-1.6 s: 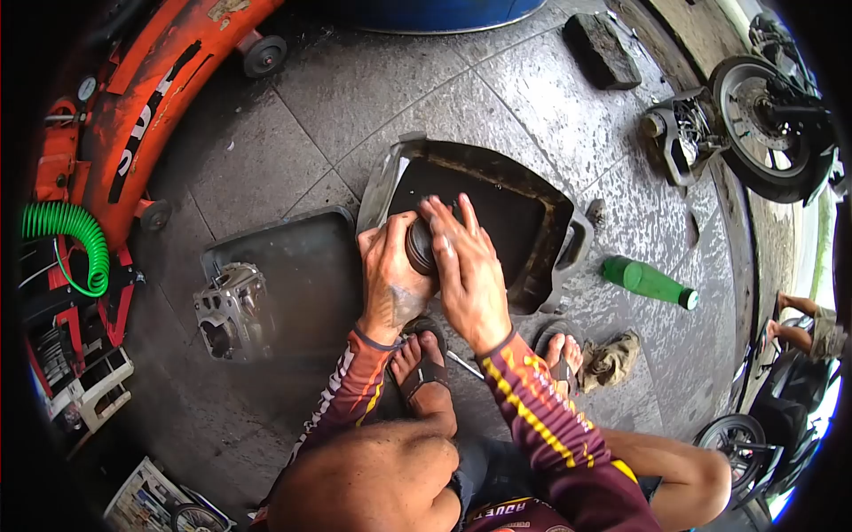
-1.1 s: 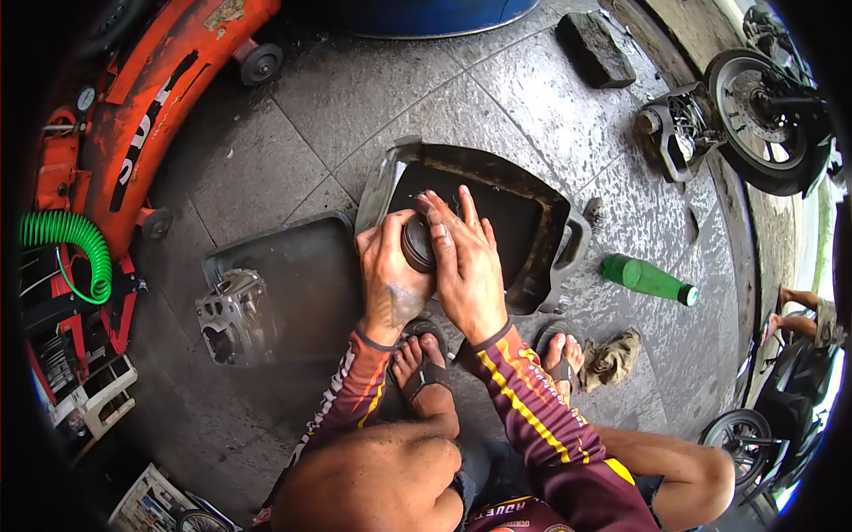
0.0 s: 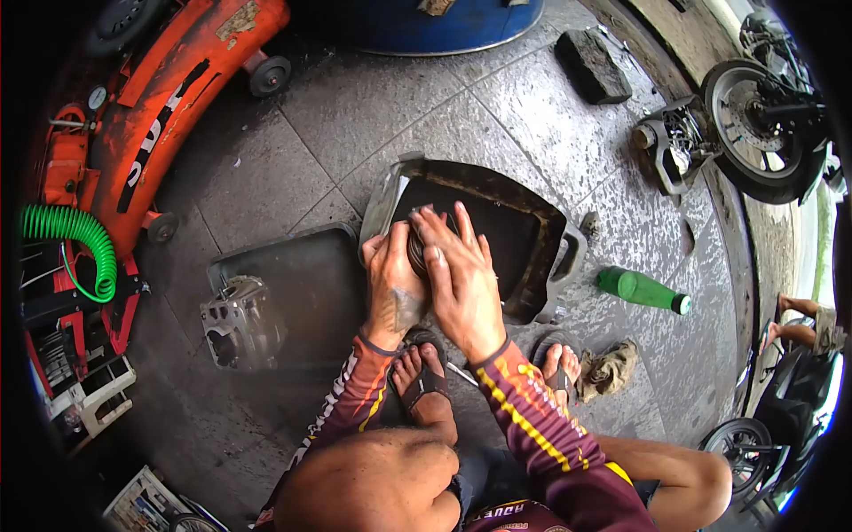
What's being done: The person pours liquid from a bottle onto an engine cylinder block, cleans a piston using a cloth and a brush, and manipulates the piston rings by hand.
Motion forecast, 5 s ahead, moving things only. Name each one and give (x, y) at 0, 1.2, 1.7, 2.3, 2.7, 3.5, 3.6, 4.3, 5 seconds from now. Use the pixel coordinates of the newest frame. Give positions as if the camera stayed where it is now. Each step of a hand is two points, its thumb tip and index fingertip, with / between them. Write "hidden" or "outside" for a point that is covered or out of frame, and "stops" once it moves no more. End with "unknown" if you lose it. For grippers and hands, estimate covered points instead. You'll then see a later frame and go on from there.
round metal piston: (418, 250) (413, 249) (410, 252) (396, 242) (405, 251) (388, 243) (376, 232) (366, 232) (381, 243)
left hand: (440, 248)/(421, 226) (429, 252)/(408, 228) (433, 251)/(424, 227) (423, 250)/(389, 215) (432, 257)/(397, 224) (419, 260)/(392, 220) (408, 242)/(387, 206) (400, 244)/(395, 209) (407, 244)/(390, 213)
right hand: (434, 252)/(421, 219) (423, 290)/(411, 255) (424, 278)/(413, 242) (431, 280)/(420, 243) (431, 250)/(420, 212) (428, 284)/(428, 239) (430, 258)/(425, 222) (428, 281)/(411, 250) (442, 248)/(424, 232)

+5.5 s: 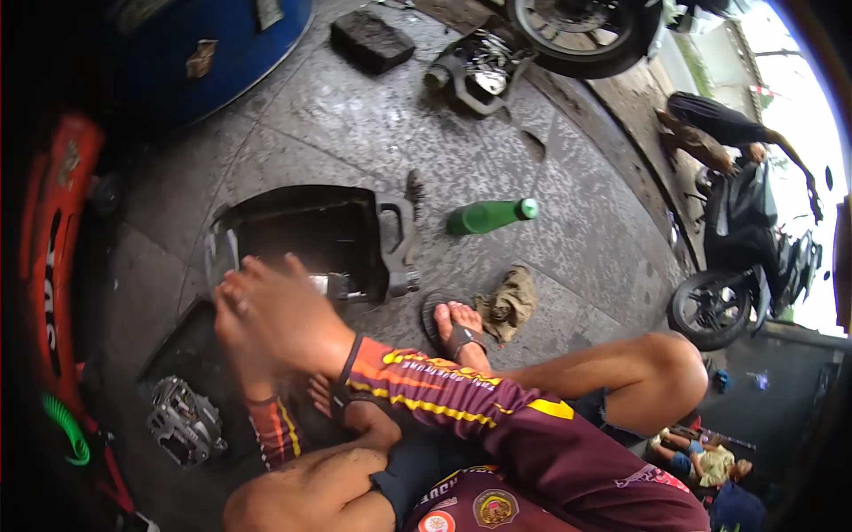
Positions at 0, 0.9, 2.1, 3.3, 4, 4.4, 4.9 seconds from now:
left hand: (245, 285)/(242, 273) (246, 279)/(221, 268) (261, 289)/(219, 273) (258, 285)/(229, 274) (262, 287)/(231, 276) (272, 297)/(228, 278) (254, 276)/(228, 269)
right hand: (247, 313)/(234, 285) (244, 324)/(222, 295) (243, 290)/(221, 265) (240, 299)/(220, 278) (250, 317)/(225, 293) (243, 286)/(227, 264) (318, 261)/(314, 255)

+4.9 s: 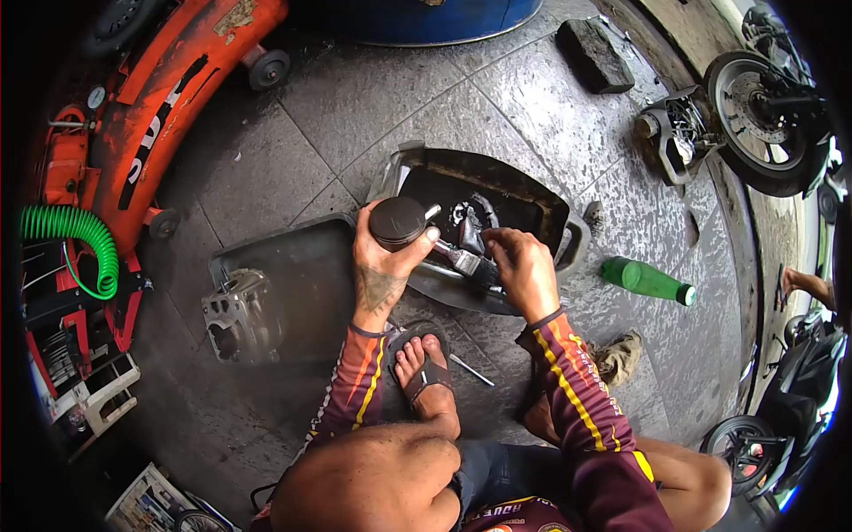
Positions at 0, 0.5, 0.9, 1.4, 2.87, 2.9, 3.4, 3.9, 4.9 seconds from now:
round metal piston: (398, 222) (379, 220) (419, 216) (430, 221) (438, 223) (437, 223) (436, 219) (430, 221) (407, 205)
paintbrush with yellow-tipped handle: (459, 259) (440, 233) (503, 204) (510, 219) (497, 192) (506, 190) (501, 202) (489, 210) (465, 287)
left hand: (434, 230)/(401, 206) (407, 228)/(374, 197) (444, 230)/(407, 193) (445, 240)/(426, 192) (442, 241)/(433, 196) (440, 240)/(432, 196) (439, 240)/(430, 192) (440, 241)/(425, 195) (433, 223)/(413, 191)
right hand: (494, 245)/(491, 237) (450, 244)/(460, 224) (505, 206)/(510, 195) (509, 213)/(509, 206) (501, 182)/(507, 174) (506, 176)/(512, 168) (504, 197)/(510, 191) (486, 207)/(491, 200) (454, 209)/(453, 194)

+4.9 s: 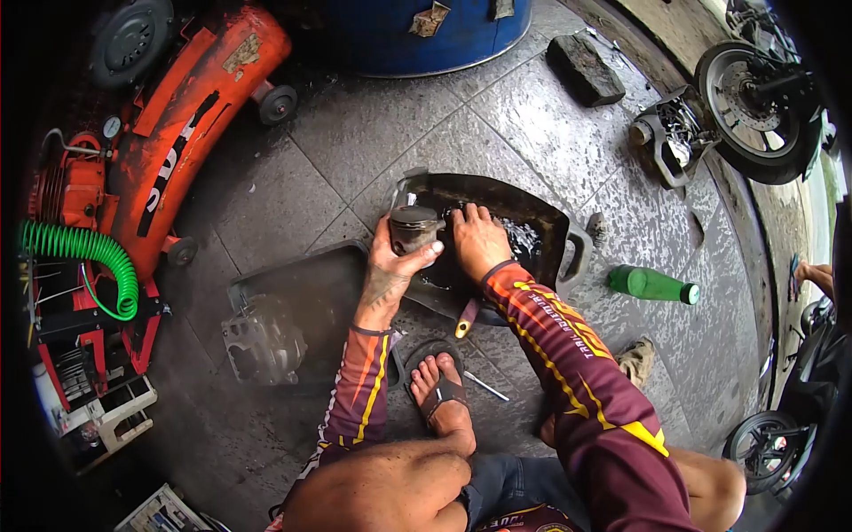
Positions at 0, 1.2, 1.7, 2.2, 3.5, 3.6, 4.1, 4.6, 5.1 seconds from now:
round metal piston: (414, 229) (433, 242) (431, 249) stops
small piece of sandpaper: hidden (449, 238) hidden hidden hidden (417, 265) (415, 261) (423, 227) (425, 265)
left hand: (439, 244)/(419, 216) (452, 265)/(424, 217) (449, 254)/(431, 222) (446, 253)/(425, 221) (442, 254)/(422, 224) (441, 253)/(420, 222) (443, 253)/(417, 220) (443, 253)/(421, 223) (457, 260)/(435, 228)
right hand: (459, 231)/(458, 217) (469, 258)/(457, 229) (438, 272)/(442, 233) (445, 280)/(436, 248) (434, 267)/(424, 233) (437, 281)/(428, 247) (437, 285)/(426, 245) (436, 261)/(429, 225) (437, 252)/(433, 214)

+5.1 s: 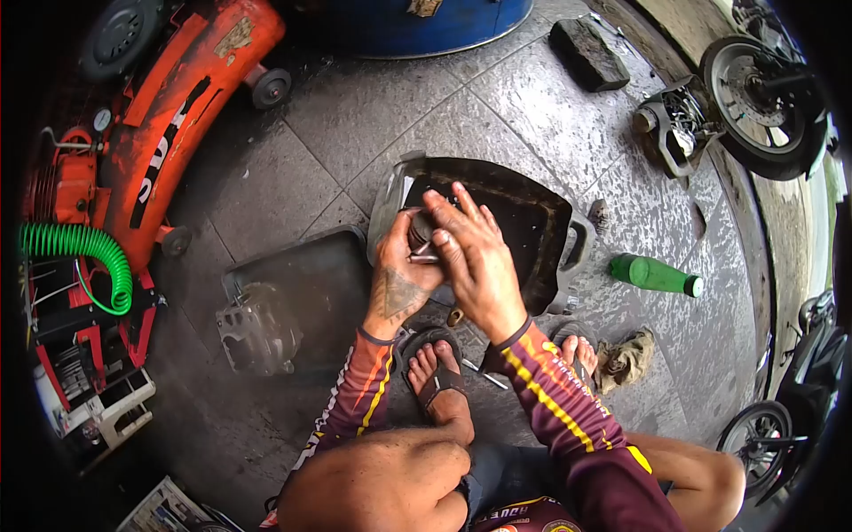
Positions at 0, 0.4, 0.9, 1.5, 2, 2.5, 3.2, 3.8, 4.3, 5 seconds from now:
round metal piston: (425, 235) (439, 241) (439, 257) (451, 269) (431, 242) (436, 242) (423, 239) (420, 234) (416, 237) (407, 233)
small piece of sandpaper: (423, 251) (451, 247) (460, 228) (481, 236) (508, 231) (483, 210) hidden hidden hidden hidden
left hand: (456, 246)/(433, 213) (470, 266)/(446, 218) (461, 293)/(450, 228) (464, 292)/(467, 238) (457, 257)/(426, 214) (456, 254)/(424, 219) (435, 238)/(412, 217) (423, 231)/(405, 212) (424, 233)/(397, 215) (427, 235)/(399, 215)
right hand: (436, 238)/(432, 198) (467, 233)/(483, 228) (477, 238)/(477, 228) (471, 253)/(478, 244) (481, 222)/(507, 235) (469, 214)/(474, 202) (432, 284)/(433, 240) (424, 291)/(422, 248) (420, 282)/(418, 239) (411, 275)/(421, 223)

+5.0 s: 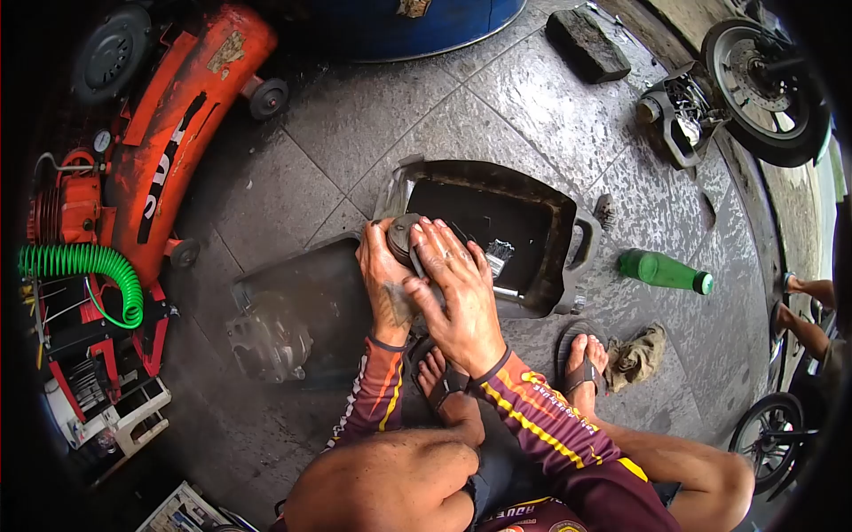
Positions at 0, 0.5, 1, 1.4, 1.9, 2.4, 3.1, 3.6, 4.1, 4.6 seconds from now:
round metal piston: (407, 239) (417, 249) (421, 252) (411, 250) (376, 233) (385, 235) (398, 237) (400, 227) (386, 232) (376, 225)
left hand: (428, 240)/(399, 221) (447, 259)/(410, 229) (452, 266)/(416, 233) (440, 274)/(405, 231) (408, 243)/(386, 204) (424, 242)/(399, 206) (440, 240)/(418, 208) (426, 240)/(405, 211) (412, 228)/(389, 199) (393, 217)/(377, 192)
right hand: (412, 283)/(419, 230) (437, 256)/(423, 227) (441, 260)/(426, 230) (433, 286)/(408, 255) (440, 268)/(416, 241) (388, 274)/(381, 257) (429, 264)/(412, 243) (429, 284)/(417, 261) (444, 252)/(430, 228) (451, 246)/(438, 218)

